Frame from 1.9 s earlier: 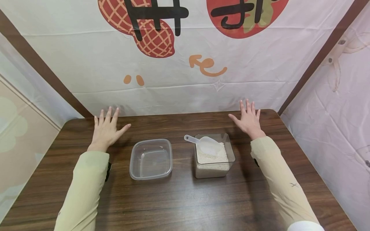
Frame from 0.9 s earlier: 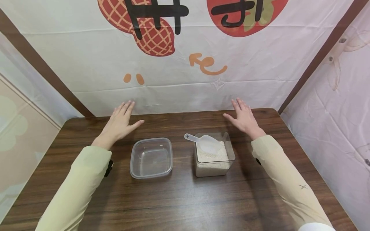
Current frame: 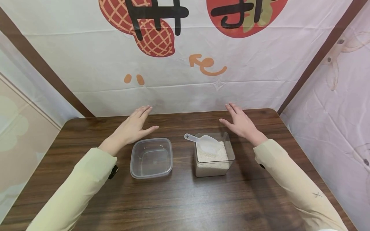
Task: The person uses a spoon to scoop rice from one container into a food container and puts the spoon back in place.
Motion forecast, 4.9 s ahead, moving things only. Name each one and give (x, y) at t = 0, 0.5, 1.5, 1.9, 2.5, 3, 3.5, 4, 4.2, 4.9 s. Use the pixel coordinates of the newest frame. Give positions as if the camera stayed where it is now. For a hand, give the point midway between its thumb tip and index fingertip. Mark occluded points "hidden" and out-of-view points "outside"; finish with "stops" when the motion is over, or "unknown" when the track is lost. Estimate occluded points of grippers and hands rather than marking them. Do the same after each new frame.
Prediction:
left hand: (147, 117) (154, 119) (167, 123) (171, 124) (178, 124) (183, 126) (186, 129) (187, 134) (187, 136) (188, 140)

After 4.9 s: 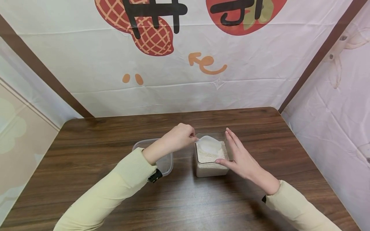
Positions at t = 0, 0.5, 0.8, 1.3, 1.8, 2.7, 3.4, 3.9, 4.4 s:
translucent plastic scoop: (206, 143) (206, 143) (206, 143) (205, 140) (205, 137) (203, 132) (207, 135) (209, 137) (210, 139)
left hand: (188, 141) (188, 142) (187, 138) (185, 133) (185, 132) (185, 127) (191, 127) (193, 130) (195, 134)

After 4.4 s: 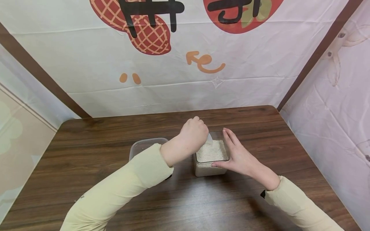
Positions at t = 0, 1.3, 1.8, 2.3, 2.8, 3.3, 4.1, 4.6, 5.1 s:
left hand: (193, 133) (192, 135) (195, 140) (198, 143) (200, 143) stops

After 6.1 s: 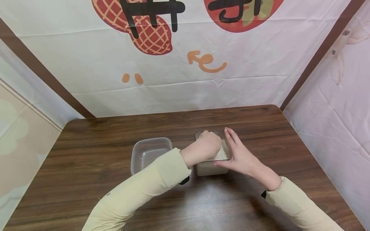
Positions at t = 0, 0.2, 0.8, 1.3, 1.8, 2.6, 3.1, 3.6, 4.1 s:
left hand: (207, 149) (206, 148) (202, 143) (198, 143) (196, 142) (196, 141) (193, 143) (190, 142) (189, 140)

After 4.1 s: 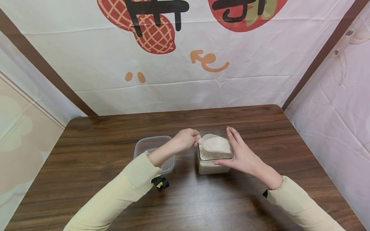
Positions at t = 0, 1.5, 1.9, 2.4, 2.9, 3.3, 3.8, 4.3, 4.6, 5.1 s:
translucent plastic scoop: (213, 143) (207, 137) (203, 135) (195, 134) (185, 134) (179, 137) (169, 139) (160, 141) (155, 144) (152, 146)
left hand: (192, 139) (183, 135) (178, 134) (170, 134) (160, 135) (154, 138) (145, 142) (136, 145) (131, 148) (127, 150)

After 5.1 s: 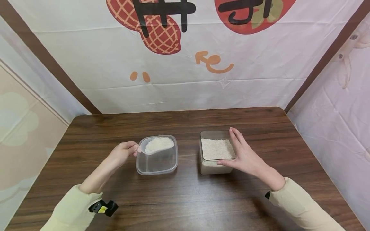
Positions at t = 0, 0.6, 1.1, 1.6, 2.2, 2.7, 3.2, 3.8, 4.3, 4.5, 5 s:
translucent plastic scoop: (156, 146) (152, 148) (151, 148) (150, 149) (148, 147) (149, 145) (149, 140) (151, 134) (156, 134) (161, 133) (166, 131)
left hand: (131, 149) (129, 150) (128, 149) (127, 148) (128, 147) (126, 148) (124, 145) (123, 141) (132, 138) (135, 136) (143, 136)

